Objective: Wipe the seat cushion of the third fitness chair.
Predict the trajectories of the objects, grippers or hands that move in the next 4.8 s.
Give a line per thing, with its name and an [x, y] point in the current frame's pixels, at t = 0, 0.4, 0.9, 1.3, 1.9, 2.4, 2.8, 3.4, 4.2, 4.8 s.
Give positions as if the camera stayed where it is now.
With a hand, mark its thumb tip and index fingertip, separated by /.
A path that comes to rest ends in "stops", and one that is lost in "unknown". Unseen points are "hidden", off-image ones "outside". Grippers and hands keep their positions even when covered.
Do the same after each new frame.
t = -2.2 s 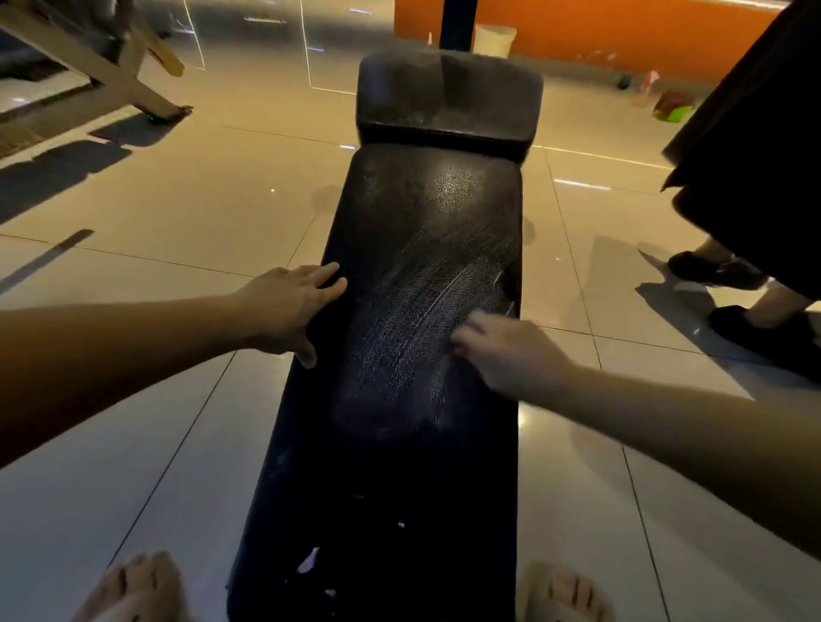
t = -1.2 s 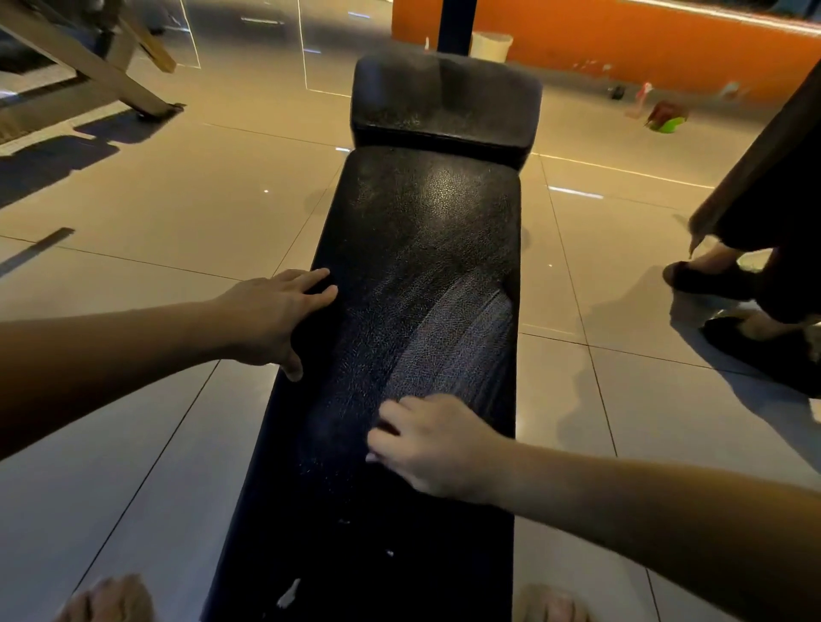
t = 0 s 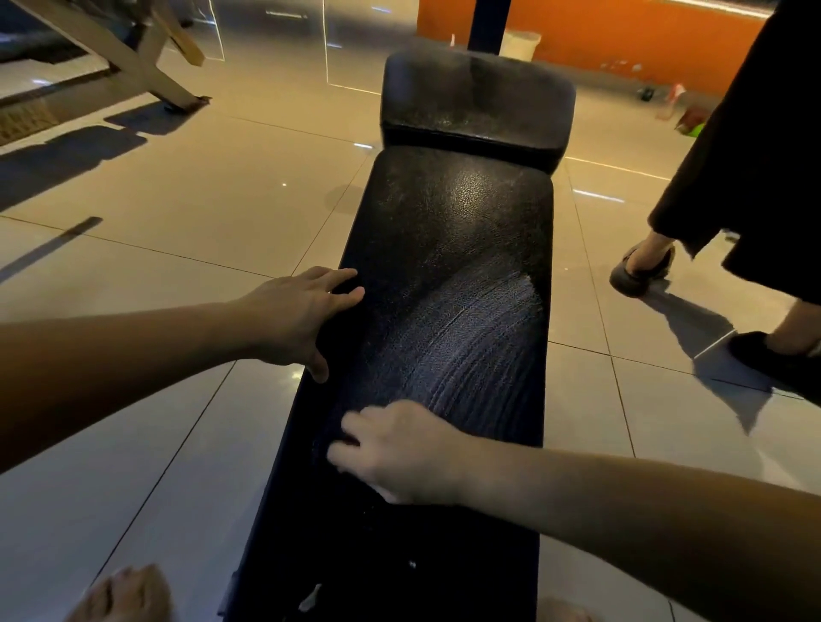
dark red cleaning cloth: hidden [440, 275] [476, 255] [471, 300] [463, 372] [450, 351] [440, 335] [409, 321] [372, 398] [340, 464]
left hand: [335, 380]/[371, 279] [335, 379]/[370, 279] [332, 378]/[367, 278] [333, 378]/[368, 278] [333, 379]/[369, 279] [333, 379]/[369, 278] [332, 379]/[369, 277] [332, 377]/[368, 276] [334, 377]/[363, 279] [292, 462]/[337, 362]
right hand: [372, 471]/[356, 448] [437, 269]/[445, 264] [468, 247]/[479, 250] [428, 395]/[425, 384] [465, 373]/[464, 367] [404, 454]/[403, 440] [436, 331]/[447, 328] [406, 321]/[413, 312] [310, 516]/[298, 481] [340, 476]/[343, 453]

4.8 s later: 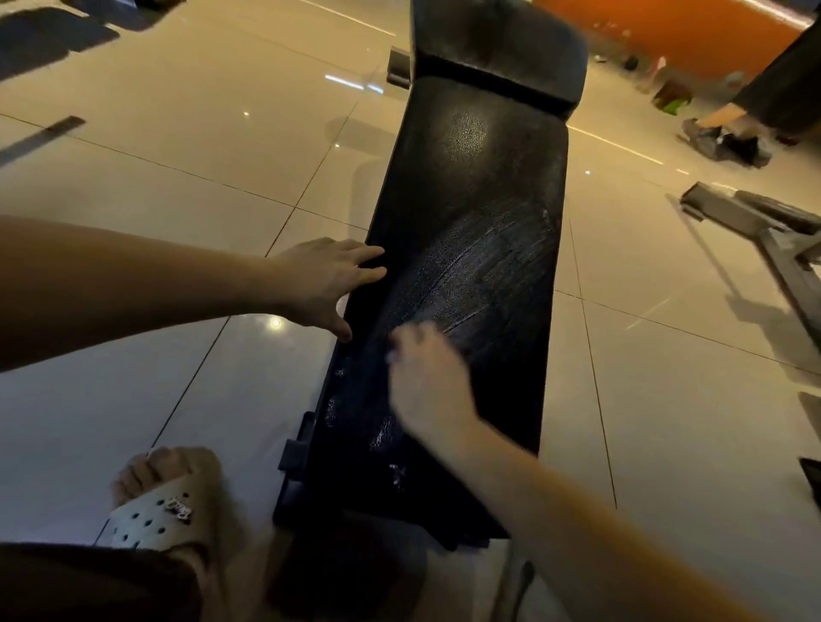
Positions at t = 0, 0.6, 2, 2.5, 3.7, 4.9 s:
dark red cleaning cloth: [395, 346] [367, 423] [475, 410] [416, 423] [452, 429] [528, 363]
right hand: [395, 355]/[397, 338] [370, 430]/[372, 409] [480, 409]/[475, 400] [422, 448]/[415, 431] [461, 442]/[452, 430] [532, 369]/[529, 360]

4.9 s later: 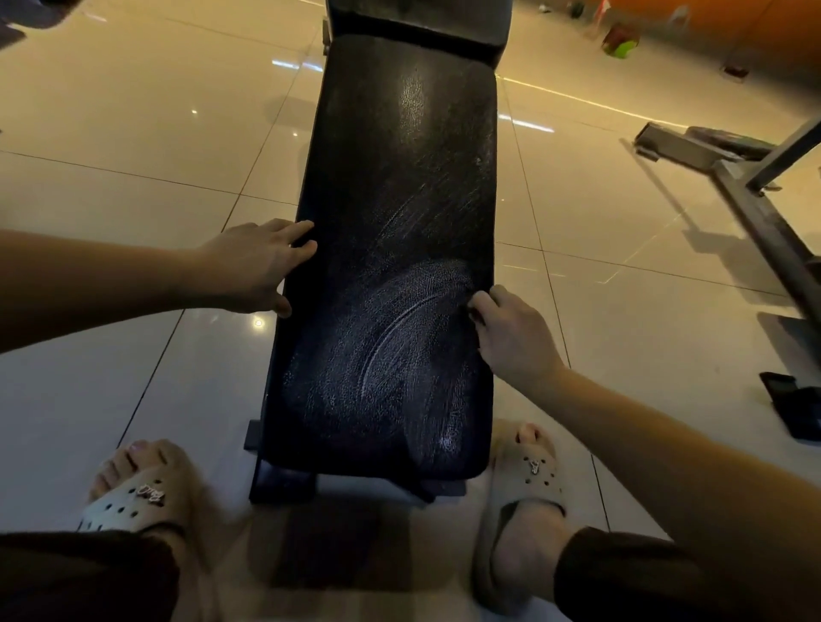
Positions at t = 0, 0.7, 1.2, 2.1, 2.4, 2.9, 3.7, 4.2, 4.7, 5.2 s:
dark red cleaning cloth: [476, 312] [406, 452] [425, 380] [456, 269] [364, 347] [427, 268] [350, 347] [475, 214] [463, 249] [422, 250]
right hand: [480, 317]/[476, 309] [411, 476]/[402, 463] [391, 436]/[377, 427] [458, 274]/[456, 264] [370, 360]/[364, 350] [431, 271]/[430, 263] [357, 357]/[350, 342] [477, 221]/[473, 199] [446, 270]/[469, 258] [402, 277]/[434, 260]

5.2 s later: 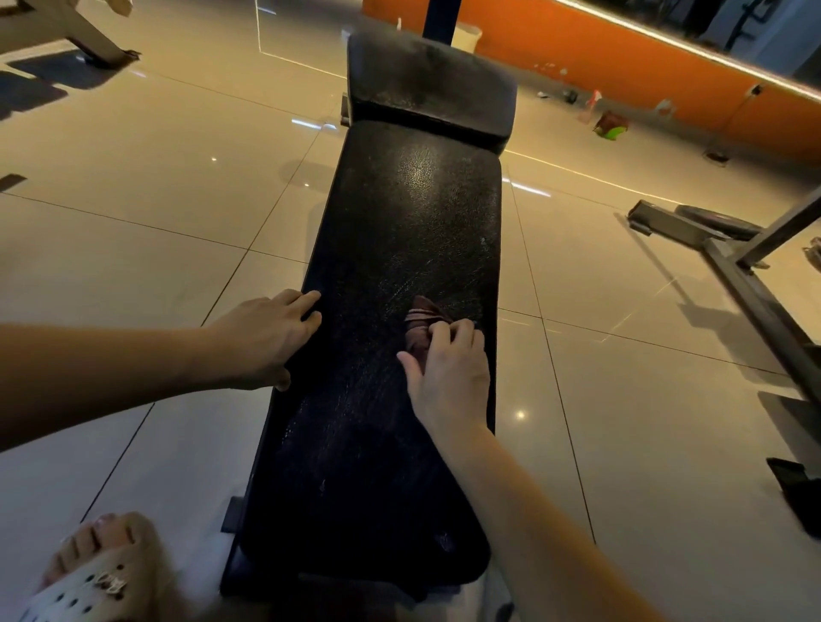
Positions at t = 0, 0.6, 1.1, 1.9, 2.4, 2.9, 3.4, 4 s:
dark red cleaning cloth: [425, 327] [498, 283] [447, 289] [439, 272] [469, 365] [430, 427] [306, 501] [429, 524]
left hand: [300, 388]/[329, 304] [302, 387]/[330, 304] [304, 385]/[332, 305] [298, 386]/[309, 304] [290, 389]/[310, 305] [292, 440]/[306, 353] [273, 507]/[292, 389] [295, 530]/[295, 402]
right hand: [403, 353]/[436, 337] [494, 306]/[506, 302] [458, 311]/[457, 301] [441, 295]/[446, 283] [472, 408]/[471, 377] [453, 464]/[440, 441] [350, 553]/[324, 520] [458, 564]/[442, 537]

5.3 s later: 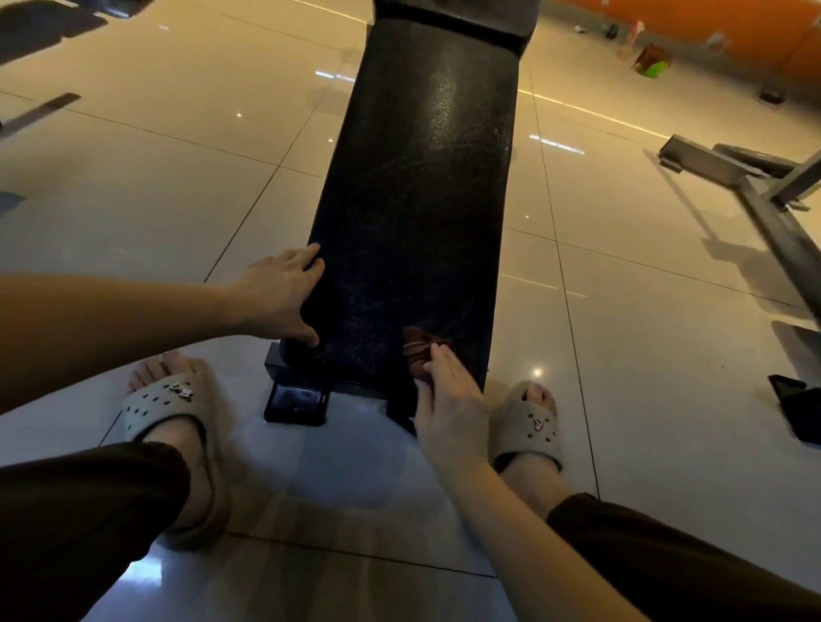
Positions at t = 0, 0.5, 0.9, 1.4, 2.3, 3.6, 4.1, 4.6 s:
dark red cleaning cloth: [421, 351] [439, 356] [312, 366] [318, 348] [298, 327] [483, 423] [541, 454] [505, 432]
left hand: [324, 346]/[323, 253] [325, 345]/[323, 253] [302, 338]/[323, 252] [305, 336]/[324, 252] [248, 292]/[243, 270] [504, 434]/[462, 420] [551, 447]/[530, 443] [464, 408]/[451, 408]
right hand: [417, 384]/[430, 350] [437, 392]/[442, 369] [349, 399]/[329, 375] [341, 366]/[333, 347] [317, 328]/[319, 326] [464, 393]/[452, 417] [534, 432]/[522, 443] [502, 407]/[488, 416]

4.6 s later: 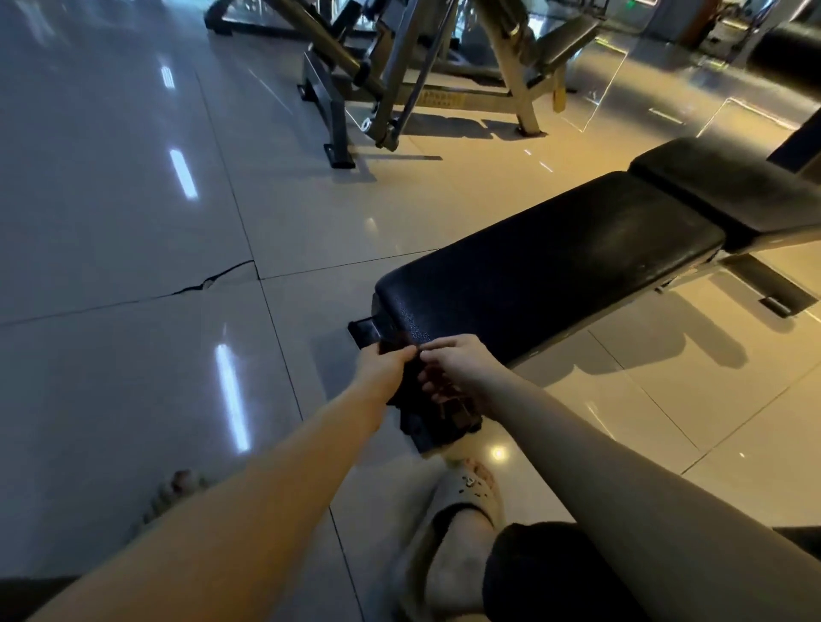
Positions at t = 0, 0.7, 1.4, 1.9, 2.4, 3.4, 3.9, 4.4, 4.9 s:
dark red cleaning cloth: [421, 387] [376, 324] [414, 390] [405, 373] [367, 299] [402, 357] [388, 364] [426, 418] [490, 411]
left hand: [413, 349]/[411, 352] [378, 310]/[375, 312] [418, 379]/[419, 378] [410, 372]/[409, 364] [375, 290]/[367, 292] [409, 358]/[406, 351] [398, 358]/[393, 359] [421, 412]/[422, 407] [486, 407]/[485, 396]
right hand: [425, 353]/[414, 352] [444, 338]/[448, 316] [446, 338]/[449, 314] [446, 339]/[449, 315] [447, 339]/[450, 314] [447, 339]/[450, 314] [449, 339]/[451, 315] [460, 340]/[460, 324] [512, 376]/[474, 387]

